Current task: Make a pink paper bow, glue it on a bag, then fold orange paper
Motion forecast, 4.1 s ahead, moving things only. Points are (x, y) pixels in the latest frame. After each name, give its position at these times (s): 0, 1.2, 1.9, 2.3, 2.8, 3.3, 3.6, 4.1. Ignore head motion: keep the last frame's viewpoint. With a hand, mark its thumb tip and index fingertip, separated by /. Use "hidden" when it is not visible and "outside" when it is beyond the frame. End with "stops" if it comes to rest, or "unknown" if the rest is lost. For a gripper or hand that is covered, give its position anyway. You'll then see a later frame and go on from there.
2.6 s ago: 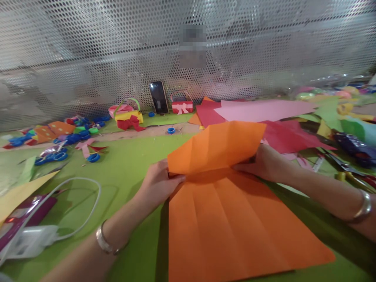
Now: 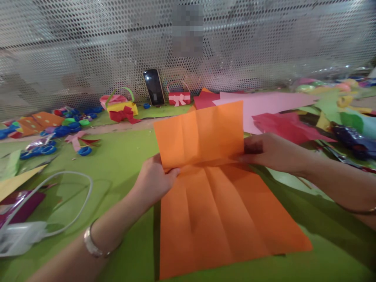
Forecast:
creased orange paper sheet: (210, 179) (208, 173) (203, 134) (201, 134) (205, 142) (201, 147) (200, 147) (203, 149)
left hand: (176, 168)/(177, 161) (176, 162)/(174, 165) (161, 133)/(173, 157) (178, 163)/(174, 156) (177, 161)/(166, 145) (180, 165)/(182, 167) (179, 164)/(181, 168) (190, 169)/(192, 172)
right hand: (235, 160)/(233, 160) (253, 155)/(228, 137) (231, 146)/(234, 149) (228, 156)/(224, 146) (235, 163)/(232, 136) (230, 160)/(221, 162) (224, 161)/(218, 159) (227, 160)/(226, 169)

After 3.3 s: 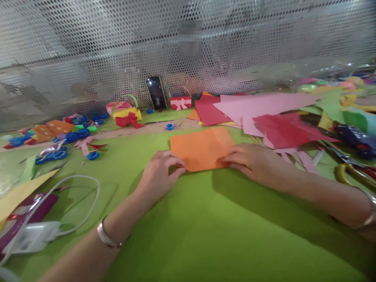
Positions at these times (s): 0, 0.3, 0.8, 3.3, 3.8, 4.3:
creased orange paper sheet: (203, 150) (202, 149) (205, 151) (205, 156) (207, 157) (211, 161)
left hand: (184, 167)/(185, 169) (182, 166)/(184, 170) (192, 171)/(195, 174) (178, 176)/(179, 184) (181, 167)/(177, 165) (180, 182)/(187, 190)
right hand: (231, 161)/(223, 164) (226, 163)/(220, 161) (229, 161)/(228, 171) (257, 167)/(240, 173) (258, 169)/(248, 180) unknown

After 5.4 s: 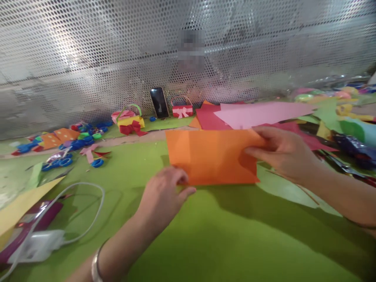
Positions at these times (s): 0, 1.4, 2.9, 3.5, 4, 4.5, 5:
creased orange paper sheet: (213, 158) (211, 178) (219, 195) (218, 194) (217, 195) (225, 199) (225, 198)
left hand: (189, 187)/(183, 186) (175, 163)/(167, 156) (184, 172)/(180, 172) (188, 175)/(183, 170) (184, 174)/(177, 173) (192, 181)/(188, 182) (188, 178)/(177, 177)
right hand: (244, 147)/(238, 134) (247, 215)/(219, 209) (202, 133)/(195, 127) (205, 132)/(196, 122) (205, 131)/(199, 128) (197, 131)/(197, 133) (201, 138)/(186, 125)

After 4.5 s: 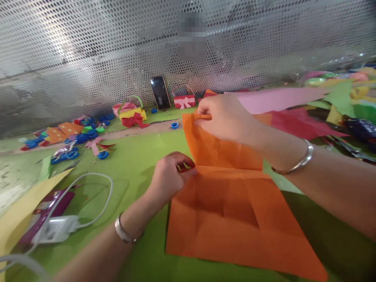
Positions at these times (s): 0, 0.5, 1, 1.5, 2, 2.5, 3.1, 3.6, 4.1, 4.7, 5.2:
creased orange paper sheet: (228, 185) (229, 185) (232, 180) (230, 169) (229, 168) (227, 174) (229, 182) (226, 184) (227, 185) (227, 187) (227, 189)
left hand: (196, 170)/(191, 170) (191, 167)/(180, 166) (192, 163)/(189, 165) (195, 163)/(191, 166) (193, 162)/(193, 158) (199, 168)/(195, 169) (198, 169)/(194, 160) (194, 170)/(194, 164) (190, 163)/(189, 159) (193, 164)/(198, 163) (192, 163)/(197, 157)
right hand: (200, 120)/(200, 122) (204, 126)/(188, 114) (208, 123)/(202, 132) (207, 115)/(188, 120) (213, 109)/(194, 116) (198, 123)/(184, 134) (208, 167)/(214, 166) (204, 165)/(199, 168) (203, 161)/(194, 160) (197, 165)/(200, 166) (199, 163)/(212, 168)

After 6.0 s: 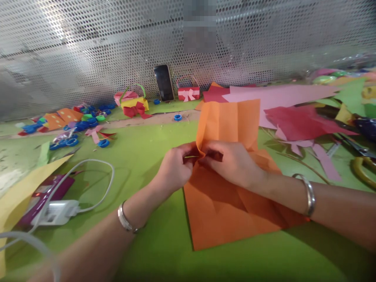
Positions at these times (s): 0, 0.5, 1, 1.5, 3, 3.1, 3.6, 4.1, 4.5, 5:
creased orange paper sheet: (230, 183) (227, 183) (224, 180) (223, 181) (224, 181) (224, 181) (226, 181) (232, 188) (230, 187) (221, 170)
left hand: (192, 165)/(210, 155) (193, 154)/(199, 154) (193, 160)/(194, 144) (188, 158)/(189, 129) (192, 155)/(191, 153) (192, 154)/(191, 153) (193, 153)/(193, 154) (193, 156)/(197, 151) (191, 156)/(183, 135) (187, 153)/(188, 144)
right hand: (203, 158)/(205, 160) (210, 156)/(198, 154) (212, 158)/(197, 151) (209, 157)/(199, 155) (210, 157)/(203, 157) (209, 157)/(202, 156) (203, 157)/(199, 159) (205, 156)/(200, 162) (209, 161)/(201, 164) (245, 110)/(236, 109)

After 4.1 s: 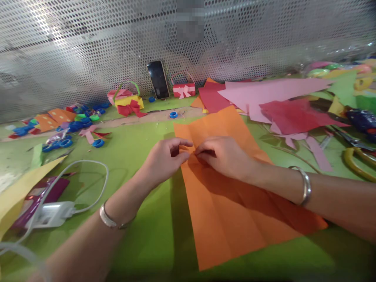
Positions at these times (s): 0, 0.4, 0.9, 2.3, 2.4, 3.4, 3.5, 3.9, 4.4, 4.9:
creased orange paper sheet: (228, 183) (226, 182) (216, 165) (208, 128) (207, 129) (210, 135) (209, 136) (214, 133) (210, 137) (211, 136)
left hand: (189, 153)/(193, 147) (186, 153)/(179, 132) (183, 150)/(183, 141) (180, 149)/(175, 155) (180, 148)/(173, 156) (181, 155)/(167, 129) (179, 152)/(180, 136) (193, 168)/(200, 163) (203, 185)/(198, 163) (197, 188)/(196, 171)
right hand: (201, 153)/(195, 159) (205, 157)/(197, 161) (239, 105)/(230, 105) (242, 140)/(246, 145) (242, 140)/(246, 144) (237, 145)/(246, 121) (240, 141)/(246, 120) (208, 184)/(207, 162) (262, 159)/(258, 150) (239, 161)/(235, 150)

